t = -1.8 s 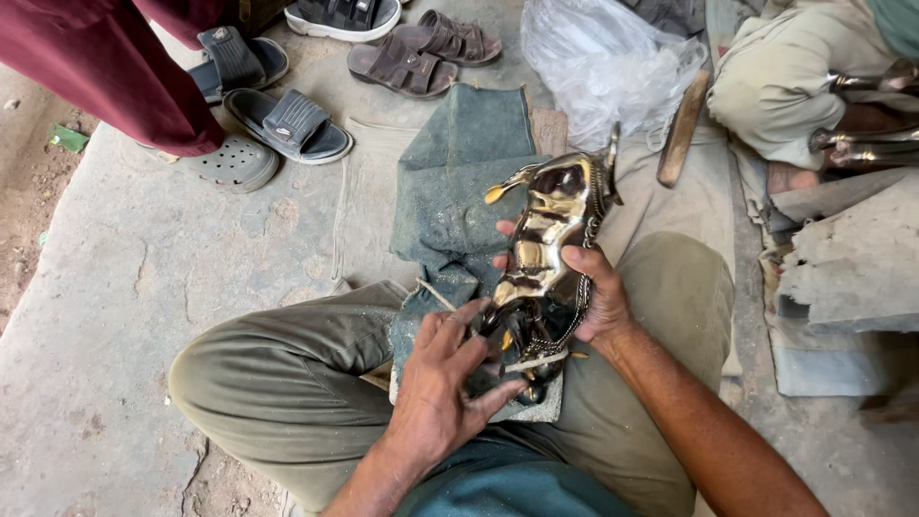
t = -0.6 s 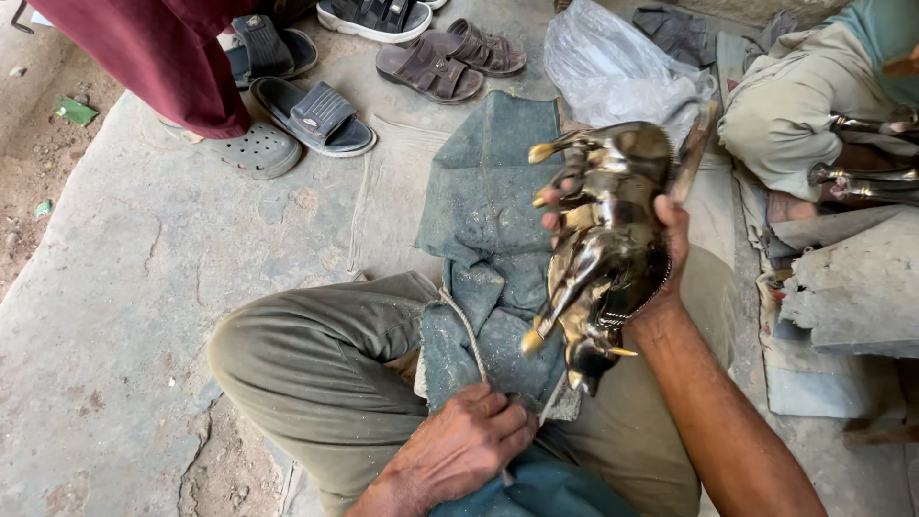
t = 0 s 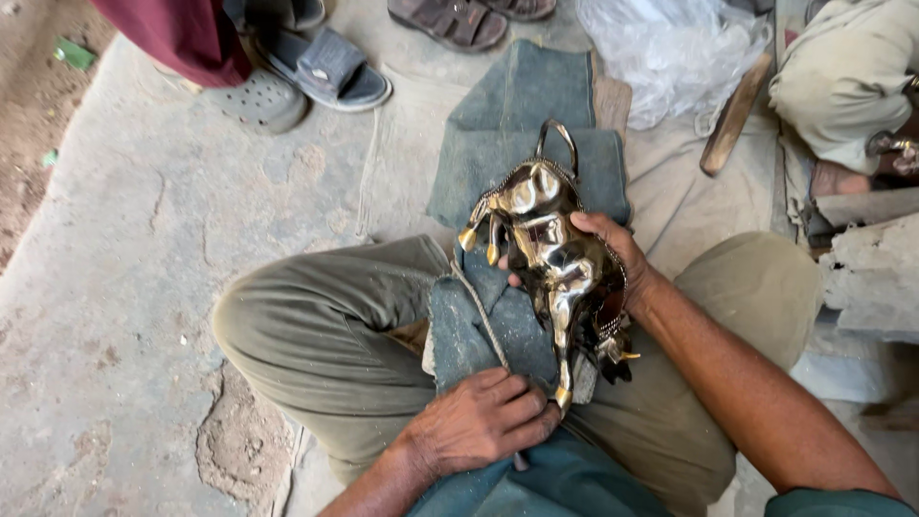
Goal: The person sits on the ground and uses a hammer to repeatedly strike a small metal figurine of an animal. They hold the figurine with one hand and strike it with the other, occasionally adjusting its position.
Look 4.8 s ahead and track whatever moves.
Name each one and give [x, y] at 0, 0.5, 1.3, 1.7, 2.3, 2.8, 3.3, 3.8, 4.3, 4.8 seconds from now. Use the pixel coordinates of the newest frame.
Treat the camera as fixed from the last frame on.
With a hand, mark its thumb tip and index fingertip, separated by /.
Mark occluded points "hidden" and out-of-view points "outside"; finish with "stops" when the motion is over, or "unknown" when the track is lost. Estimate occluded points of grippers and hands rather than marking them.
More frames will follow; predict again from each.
shiny brass bull figurine: [557, 251] [542, 244] [557, 235] [585, 214] [556, 273] [554, 275] [550, 269] [560, 270] [549, 259] [541, 259]
small metal chisel: [517, 455] [526, 429] [488, 465] [468, 383] [447, 292] [406, 311] [436, 283] [442, 289] [448, 254] [435, 285]
blue denim cloth: [495, 215] [495, 215] [525, 249] [523, 247] [530, 240] [527, 230] [530, 227] [535, 218] [535, 200] [535, 200]
thin beige rope: [485, 319] [490, 312] [552, 315] stops
left hand: [527, 443]/[556, 405] [572, 410]/[577, 386] [515, 454]/[491, 435] [569, 410]/[575, 389] [456, 294]/[445, 279] [420, 301]/[417, 305] [432, 288]/[451, 280] [441, 302]/[446, 291] [474, 257]/[475, 254] [459, 288]/[450, 281]
right hand: [575, 215]/[513, 228] [554, 218]/[539, 233] [569, 202]/[548, 223] [597, 172]/[562, 188] [562, 234]/[533, 255] [561, 239]/[536, 264] [577, 287]/[552, 257] [609, 284]/[595, 251] [660, 346]/[651, 312] [651, 298]/[640, 275]

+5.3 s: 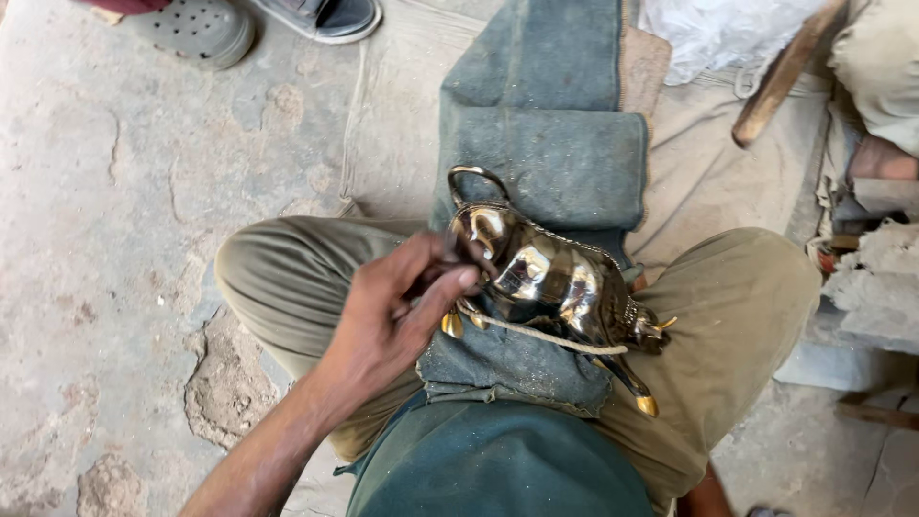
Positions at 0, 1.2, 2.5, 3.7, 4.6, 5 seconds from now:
small metal chisel: [471, 258] [548, 261] [560, 269] [577, 279] [569, 282] [569, 282]
wooden mallet stick: hidden [726, 199] [729, 267] [885, 406] [747, 329] [759, 324]
left hand: [469, 281]/[470, 260] [545, 300]/[544, 257] [550, 302]/[562, 252] [559, 305]/[596, 267] [551, 311]/[589, 266] [553, 308]/[590, 261]
right hand: [640, 306]/[644, 302] [760, 284]/[753, 231] [809, 331]/[804, 274] [779, 388]/[820, 357] [772, 383]/[795, 356] [783, 383]/[810, 357]

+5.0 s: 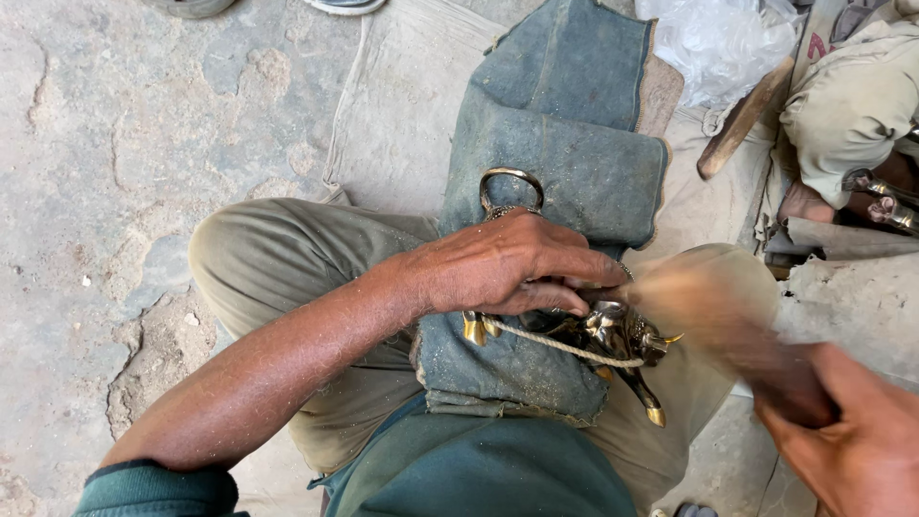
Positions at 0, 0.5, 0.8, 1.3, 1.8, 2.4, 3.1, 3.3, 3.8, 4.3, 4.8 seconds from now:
small metal chisel: [603, 294] [600, 288] [593, 288] [593, 289] [597, 285] [593, 281] [593, 278] [593, 280] [593, 275] [587, 280] [585, 280]
wooden mallet stick: [740, 342] [842, 330] [720, 337] [809, 349] [783, 345] [762, 334] [686, 335] [712, 340] [717, 333] [672, 334] [708, 329]
left hand: [586, 319]/[625, 276] [579, 317]/[620, 272] [578, 314]/[617, 272] [575, 313]/[614, 276] [574, 310]/[624, 270] [565, 305]/[613, 265] [574, 283]/[615, 258] [558, 270]/[613, 263] [566, 268]/[610, 261] [555, 275]/[594, 260] [548, 280]/[585, 271]
right hand: [758, 396]/[784, 374] [753, 385]/[784, 368] [743, 390]/[763, 365] [744, 387]/[767, 365] [731, 381]/[755, 375] [695, 389]/[729, 366] [681, 383]/[711, 366] [674, 379]/[707, 371] [669, 384]/[701, 366] [662, 380]/[692, 362] [663, 381]/[692, 359]

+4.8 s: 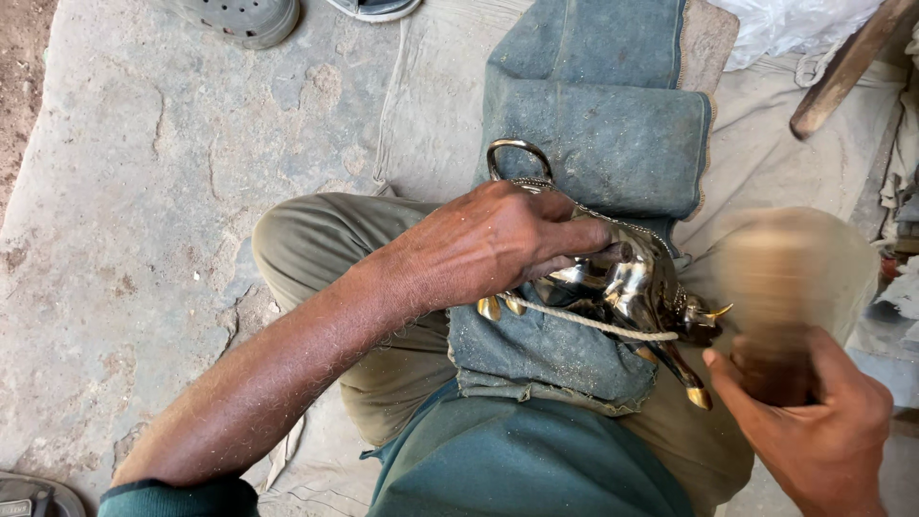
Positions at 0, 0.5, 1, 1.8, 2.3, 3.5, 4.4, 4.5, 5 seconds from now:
small metal chisel: [603, 253] [600, 249] [592, 261] [556, 251] [534, 244] hidden hidden hidden hidden
wooden mallet stick: [778, 309] [797, 314] [718, 314] [678, 304] [756, 292] [641, 273] [608, 297] [640, 291] [626, 275]
left hand: [563, 255]/[603, 242] [563, 260]/[599, 236] [557, 262]/[582, 245] [537, 274]/[554, 237] [527, 268]/[538, 232] [505, 259]/[506, 236] [496, 276]/[494, 243] [499, 268]/[494, 238] [500, 262]/[495, 237]
right hand: [723, 368]/[759, 344] [725, 356]/[761, 336] [738, 362]/[779, 352] [736, 365]/[763, 322] [730, 345]/[768, 308] [724, 327]/[756, 294] [720, 340]/[743, 300] [708, 337]/[731, 295] [715, 331]/[735, 292]

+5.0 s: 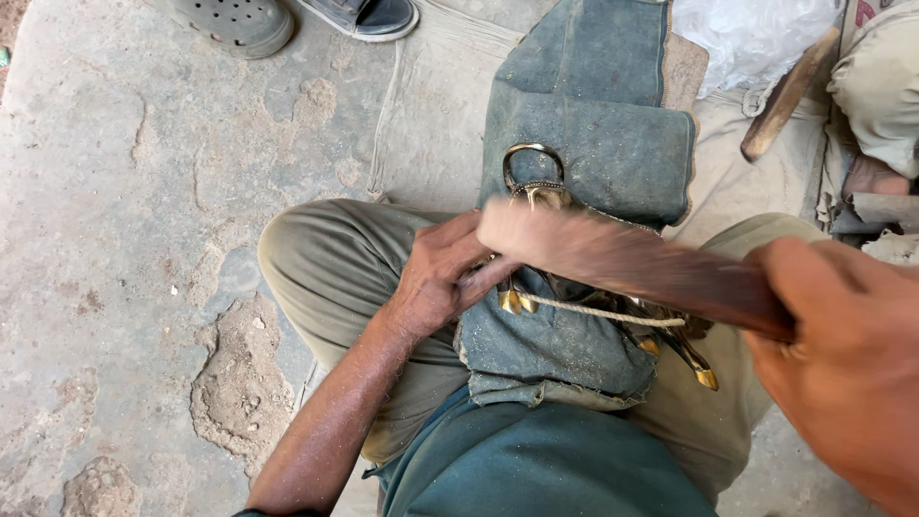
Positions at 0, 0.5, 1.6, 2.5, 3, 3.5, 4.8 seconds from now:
small metal chisel: hidden hidden [520, 244] [512, 227] [526, 222] [509, 218] [674, 267]
wooden mallet stick: [639, 267] [632, 263] [739, 222] [655, 159] [658, 208] [747, 132] [803, 332]
left hand: [512, 263]/[509, 238] [520, 256]/[519, 225] [520, 262]/[518, 238] [525, 257]/[509, 219] [531, 254]/[519, 215] [524, 252]/[505, 208] [649, 295]/[707, 251]
right hand: [723, 313]/[741, 276] [724, 305]/[747, 280] [700, 295]/[719, 258] [736, 234]/[705, 190] [721, 259]/[711, 198] [701, 186]/[716, 139] [781, 412]/[808, 393]

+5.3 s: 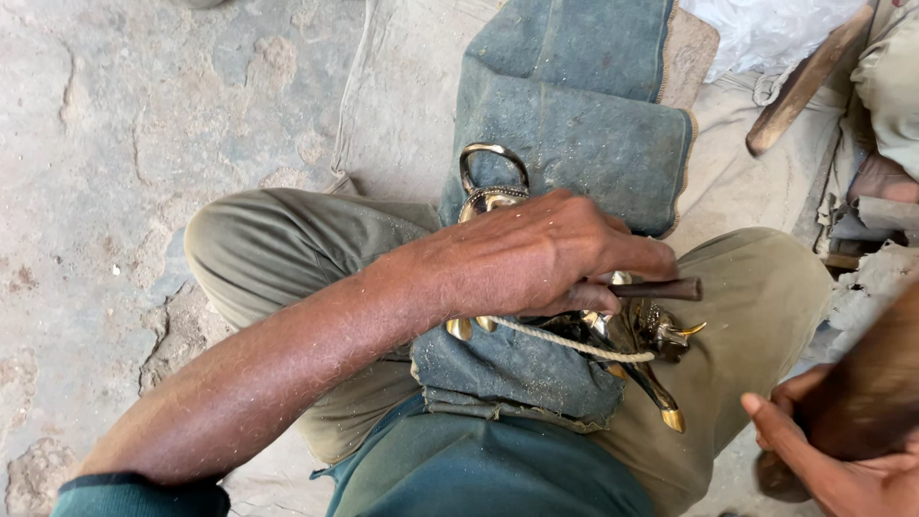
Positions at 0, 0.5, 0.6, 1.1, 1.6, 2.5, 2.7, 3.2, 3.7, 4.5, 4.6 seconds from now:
small metal chisel: [652, 289] [638, 286] [643, 281] [620, 281] [619, 271] [617, 254] [600, 251] [594, 252] [600, 249] [590, 259] [595, 257]
wooden mallet stick: [859, 395] [768, 330] [874, 370] [772, 332] [904, 299] [918, 287] outside [812, 313] outside [796, 319] [885, 355]
left hand: [615, 322]/[678, 273] [612, 317]/[660, 265] [613, 313]/[661, 269] [604, 311]/[655, 266] [591, 301]/[635, 258] [585, 289]/[631, 238] [586, 290]/[626, 236] [575, 289]/[617, 243] [577, 287]/[615, 241] [568, 291]/[612, 243] [566, 290]/[614, 240]
right hand: [753, 420]/[781, 403] [764, 393]/[789, 386] [770, 391]/[796, 385] [786, 390]/[823, 377] [788, 392]/[831, 392] [808, 378]/[852, 377] [818, 379]/[857, 384] [811, 401]/[839, 386] [857, 454]/[859, 398] [771, 378]/[814, 386] [764, 376]/[804, 387]

